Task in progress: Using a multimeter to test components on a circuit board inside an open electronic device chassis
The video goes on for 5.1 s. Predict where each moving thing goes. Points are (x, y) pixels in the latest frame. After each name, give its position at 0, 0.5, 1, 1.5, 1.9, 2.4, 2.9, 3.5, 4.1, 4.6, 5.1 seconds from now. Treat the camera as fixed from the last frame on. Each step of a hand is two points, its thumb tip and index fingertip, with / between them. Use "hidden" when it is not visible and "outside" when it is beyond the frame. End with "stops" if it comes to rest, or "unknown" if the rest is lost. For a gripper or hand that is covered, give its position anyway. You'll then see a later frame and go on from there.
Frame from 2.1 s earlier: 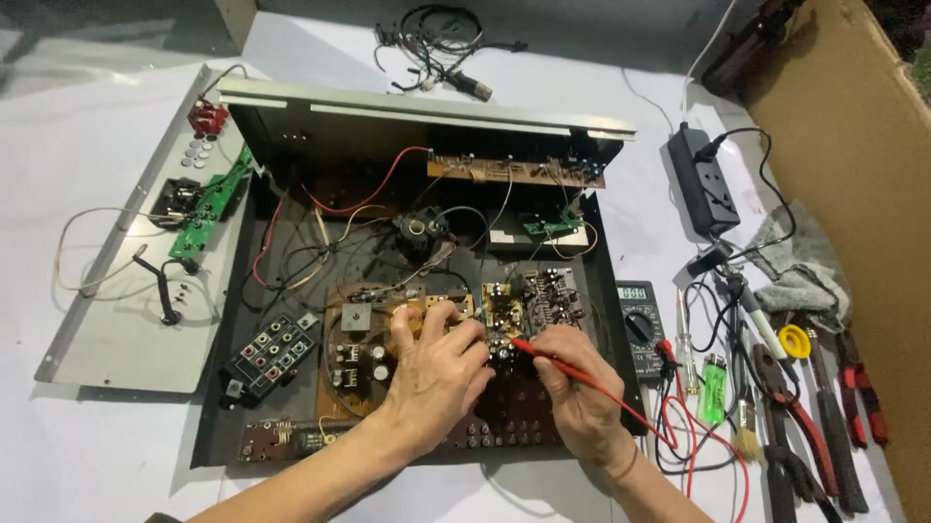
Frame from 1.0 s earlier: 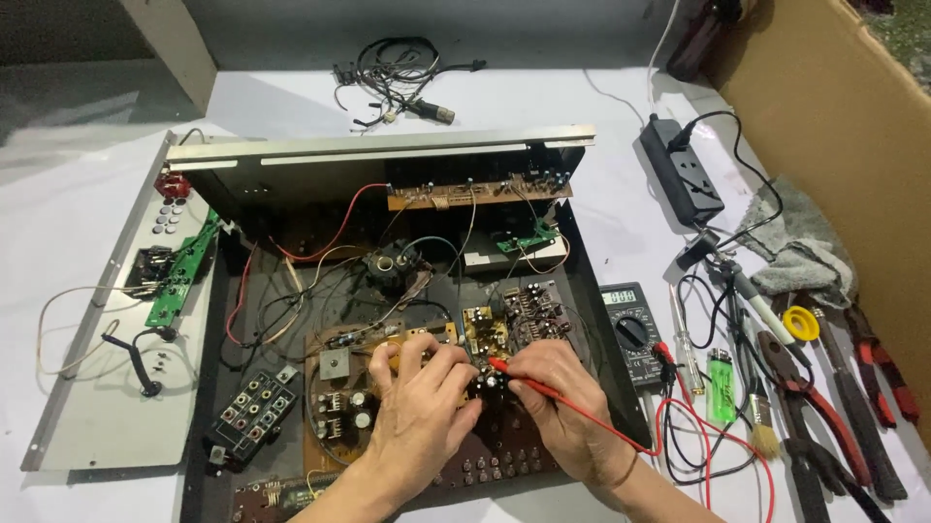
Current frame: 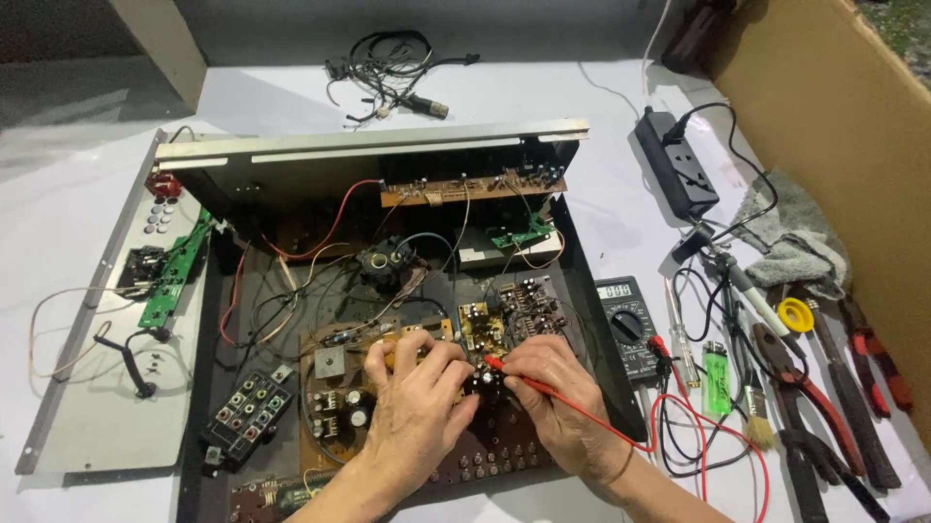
red multimeter probe: (518, 375) (517, 371) (519, 370) (517, 367) (519, 369) (516, 371) (508, 376) (530, 383) (532, 382) (533, 388) (522, 394)
right hand: (511, 381)/(501, 374) (513, 379)/(504, 374) (515, 380)/(504, 373) (516, 376)/(509, 370) (517, 380)/(510, 370) (513, 380)/(504, 368) (505, 383)/(497, 375) (528, 384)/(513, 380) (530, 382)/(519, 384) (525, 387)/(519, 390) (506, 396)/(502, 399)

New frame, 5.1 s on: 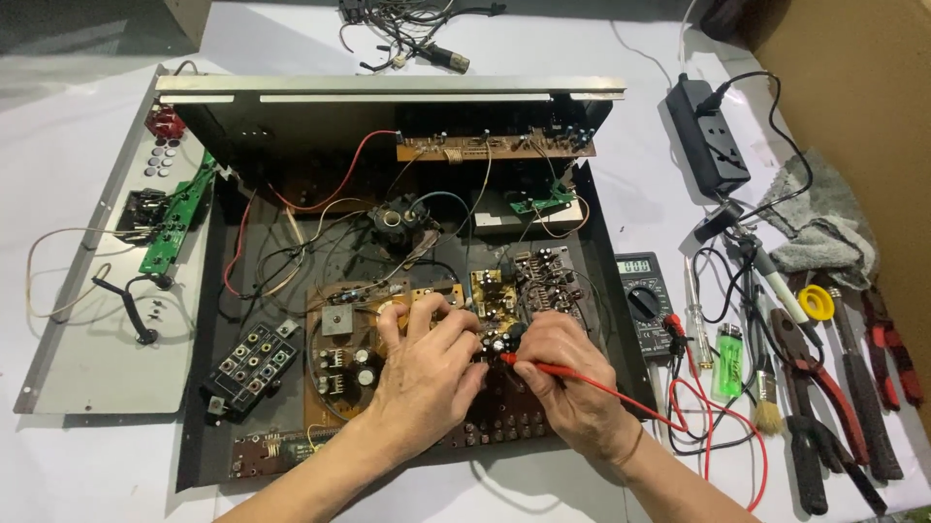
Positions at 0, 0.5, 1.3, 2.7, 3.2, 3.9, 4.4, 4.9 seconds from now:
red multimeter probe: (538, 365) (535, 367) (534, 368) (523, 388) (520, 382) (513, 401) stops
left hand: (478, 366)/(470, 352) (481, 366)/(469, 352) (481, 365)/(469, 352) (470, 399)/(466, 379) stops
right hand: (523, 365)/(517, 368) (518, 371)/(513, 369) (520, 371)/(512, 370) (513, 389)/(506, 388) (513, 381)/(503, 379) (505, 400)/(503, 395) stops

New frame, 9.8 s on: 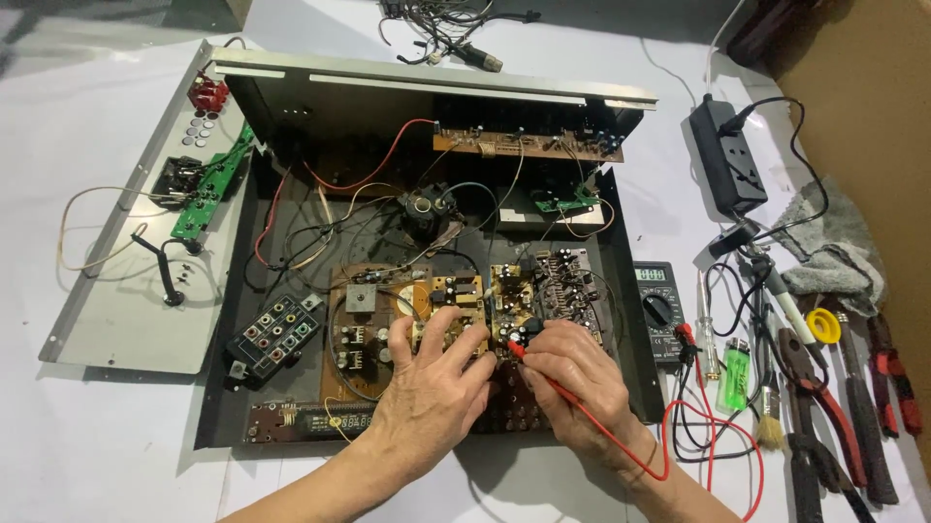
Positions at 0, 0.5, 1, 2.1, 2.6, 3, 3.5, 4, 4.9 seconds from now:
red multimeter probe: (537, 370) (543, 374) (544, 373) (544, 373) (548, 375) (546, 375) (547, 374) (548, 373) (556, 352)
right hand: (527, 373)/(526, 367) (535, 373)/(531, 372) (534, 371)/(528, 372) (534, 371)/(530, 372) (538, 369)/(533, 375) (537, 370)/(533, 378) (537, 369)/(530, 378) (540, 368)/(534, 378) (545, 349)/(541, 347)

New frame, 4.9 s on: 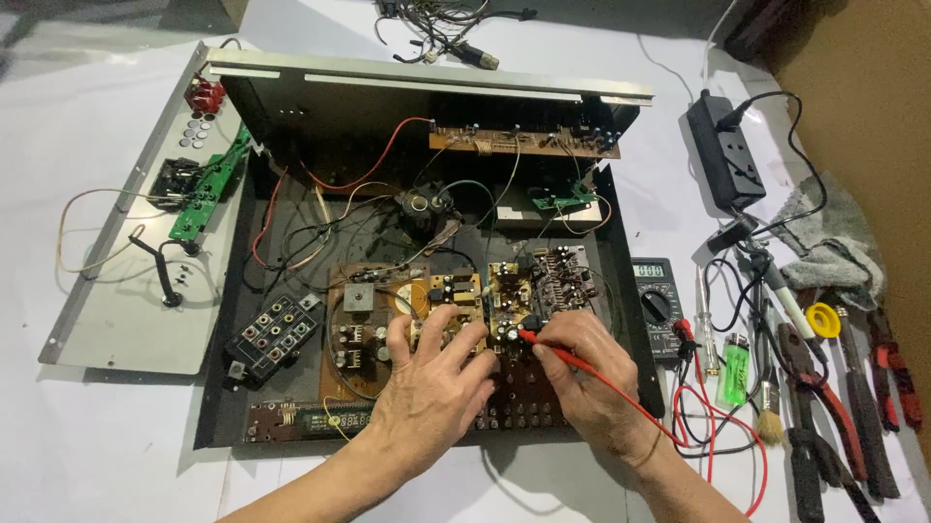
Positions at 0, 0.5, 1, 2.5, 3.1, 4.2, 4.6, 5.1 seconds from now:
red multimeter probe: (554, 350) (550, 339) (551, 332) (551, 336) (547, 338) (544, 334) (545, 332) (550, 329)
right hand: (543, 347)/(539, 345) (540, 342)/(536, 330) (547, 336)/(541, 322) (544, 340)/(538, 330) (539, 342)/(533, 332) (531, 334)/(526, 327) (534, 333)/(529, 328) (540, 331)/(534, 323)

